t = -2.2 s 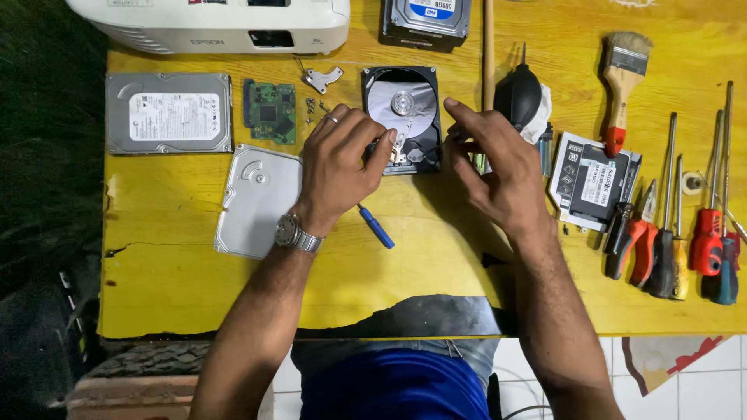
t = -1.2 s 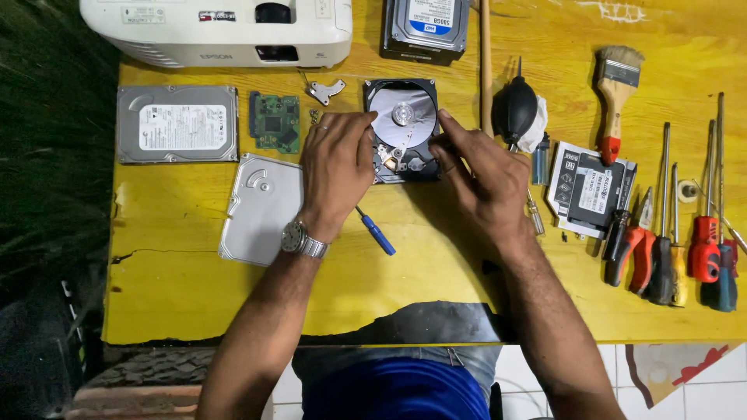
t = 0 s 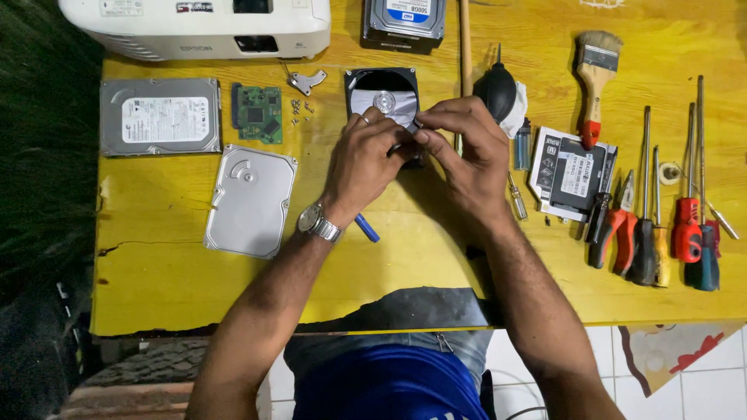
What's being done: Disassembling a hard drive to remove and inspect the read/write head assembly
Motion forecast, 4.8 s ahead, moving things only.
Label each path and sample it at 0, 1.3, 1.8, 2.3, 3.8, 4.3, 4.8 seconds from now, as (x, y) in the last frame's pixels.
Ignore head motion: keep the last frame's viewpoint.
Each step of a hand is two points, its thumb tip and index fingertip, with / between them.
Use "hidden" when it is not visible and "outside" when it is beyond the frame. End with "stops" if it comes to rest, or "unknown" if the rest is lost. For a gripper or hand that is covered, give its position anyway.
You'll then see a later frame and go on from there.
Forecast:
dark blue-handled precision screwdriver: (420, 124) (444, 120) (457, 120) (470, 121) (446, 126) (446, 120) (428, 125)
left hand: (412, 142)/(407, 147) (398, 147)/(411, 135) (400, 157)/(415, 144) (410, 154)/(413, 151) (299, 118)/(297, 117) (281, 93)/(286, 92) (386, 150)/(405, 138)
right hand: (420, 133)/(423, 112) (462, 115)/(455, 92) (474, 112)/(466, 89) (488, 111)/(482, 85) (466, 112)/(462, 89) (463, 113)/(464, 96) (431, 126)/(442, 111)

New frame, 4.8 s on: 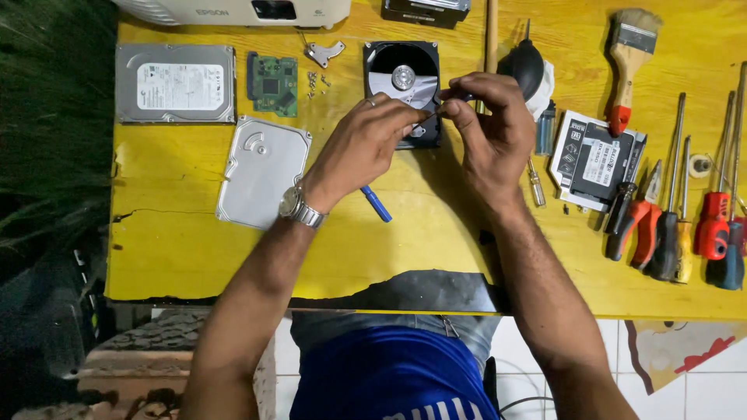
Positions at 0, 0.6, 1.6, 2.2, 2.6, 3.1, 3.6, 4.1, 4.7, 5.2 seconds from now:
dark blue-handled precision screwdriver: (449, 100) (439, 99) (409, 101) (425, 99) (424, 99) (427, 106) (441, 94) (455, 86) stops
left hand: (403, 127)/(423, 115) (390, 129)/(418, 121) (388, 133)/(395, 128) (388, 133)/(406, 127) (414, 127)/(405, 124) (411, 122)/(406, 121) (394, 121)/(403, 118) (407, 127)/(395, 133) (408, 123)/(401, 131) (412, 139)/(402, 122)
right hand: (452, 101)/(465, 85) (443, 103)/(458, 90) (412, 104)/(400, 79) (434, 105)/(438, 59) (424, 106)/(426, 68) (411, 118)/(425, 87) (426, 110)/(449, 61) (437, 102)/(463, 58) stops

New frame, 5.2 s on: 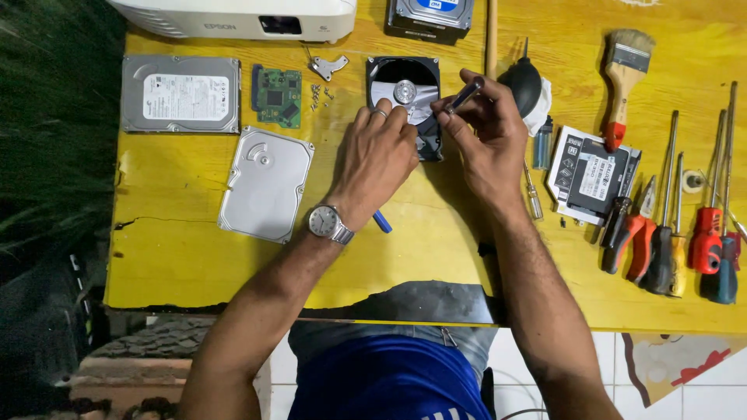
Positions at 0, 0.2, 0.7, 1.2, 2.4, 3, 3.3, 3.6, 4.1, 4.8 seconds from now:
dark blue-handled precision screwdriver: (459, 99) (467, 96) (473, 93) (477, 92) (494, 78) (465, 94) (462, 99) (453, 105) stops
left hand: (413, 152)/(404, 136) (413, 150)/(405, 136) (412, 148)/(410, 130) (412, 153)/(407, 130) (311, 94)/(313, 98) (373, 99)/(361, 95) (380, 121)/(379, 119) (357, 115)/(360, 114) (372, 134)/(370, 134) (383, 141)/(387, 132)
right hand: (440, 116)/(463, 76) (445, 114)/(471, 77) (452, 111)/(480, 78) (455, 110)/(484, 75) (474, 97)/(503, 70) (457, 108)/(481, 80) (457, 118)/(475, 93) (452, 121)/(465, 103) (414, 145)/(415, 138) (411, 151)/(405, 142)

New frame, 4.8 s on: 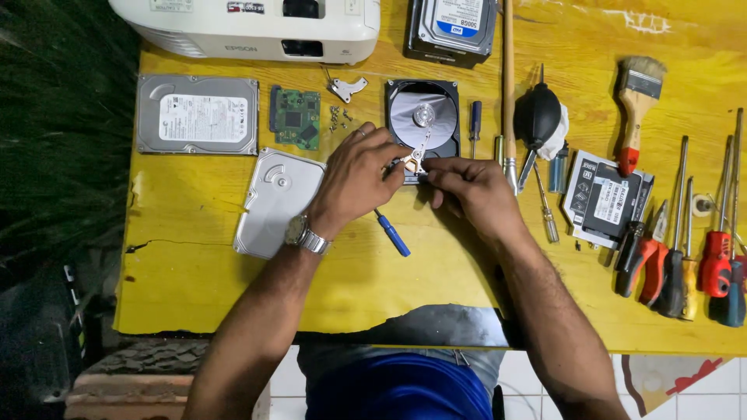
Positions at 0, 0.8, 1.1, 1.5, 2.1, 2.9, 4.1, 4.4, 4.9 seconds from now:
dark blue-handled precision screwdriver: (475, 131) (475, 131) (475, 131) (475, 131) (475, 131) (475, 131) (464, 132) (462, 133) (458, 133)
left hand: (403, 164)/(408, 155) (395, 157)/(403, 153) (396, 159)/(405, 156) (391, 167)/(400, 160) (389, 165)/(403, 160) (398, 160)/(407, 154) (419, 171)/(409, 151) stops
right hand: (433, 176)/(425, 165) (502, 134)/(505, 137) (526, 124)/(530, 137) (467, 150)/(468, 140) (435, 189)/(429, 176) (520, 135)/(524, 128) (452, 142)/(485, 105) (451, 141)/(483, 112) (449, 137)/(482, 110)

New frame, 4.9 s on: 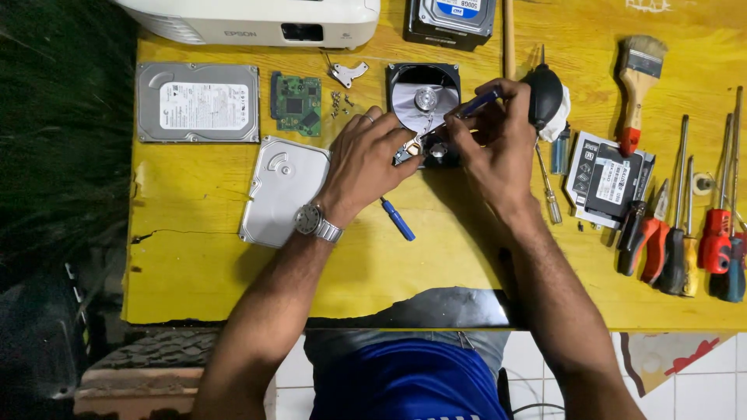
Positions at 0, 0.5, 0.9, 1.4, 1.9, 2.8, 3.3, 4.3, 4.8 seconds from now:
dark blue-handled precision screwdriver: (462, 113) (438, 114) (440, 116) (430, 131) (427, 133) stops
left hand: (422, 155)/(412, 136) (418, 158)/(411, 137) (422, 156)/(409, 139) (422, 159)/(405, 142) (419, 158)/(407, 141) (417, 158)/(404, 145) (417, 158)/(401, 147) (421, 154)/(409, 141) (417, 154)/(412, 136)
right hand: (453, 118)/(486, 90) (434, 126)/(444, 99) (441, 126)/(444, 105) (414, 135)/(449, 114) (416, 119)/(447, 107) (435, 112)/(451, 98) (422, 114)/(452, 100) (444, 126)/(439, 106) (439, 131)/(435, 120)

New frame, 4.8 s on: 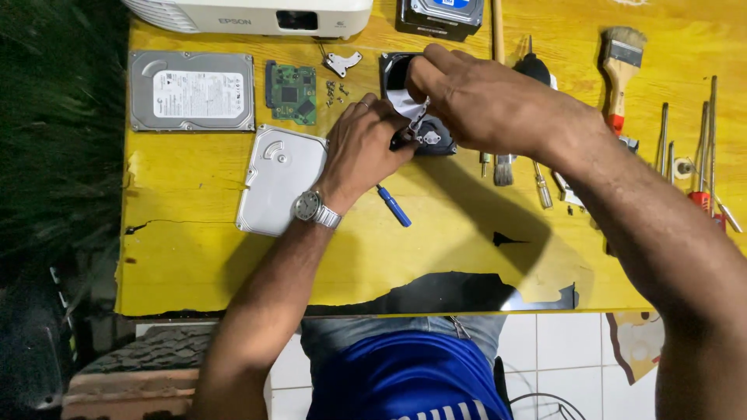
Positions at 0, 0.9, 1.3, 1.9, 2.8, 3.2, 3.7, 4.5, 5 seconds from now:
dark blue-handled precision screwdriver: (419, 117) (418, 120) (420, 120) (422, 118) (425, 114) (424, 119) (425, 117) (441, 83) (441, 85)
right hand: (433, 112)/(429, 100) (434, 105)/(417, 101) (433, 102)/(430, 89) (433, 103)/(421, 95) (434, 116)/(430, 98) (429, 112)/(425, 105) (430, 114)/(433, 110) (424, 97)/(424, 62) (420, 95)/(418, 76)

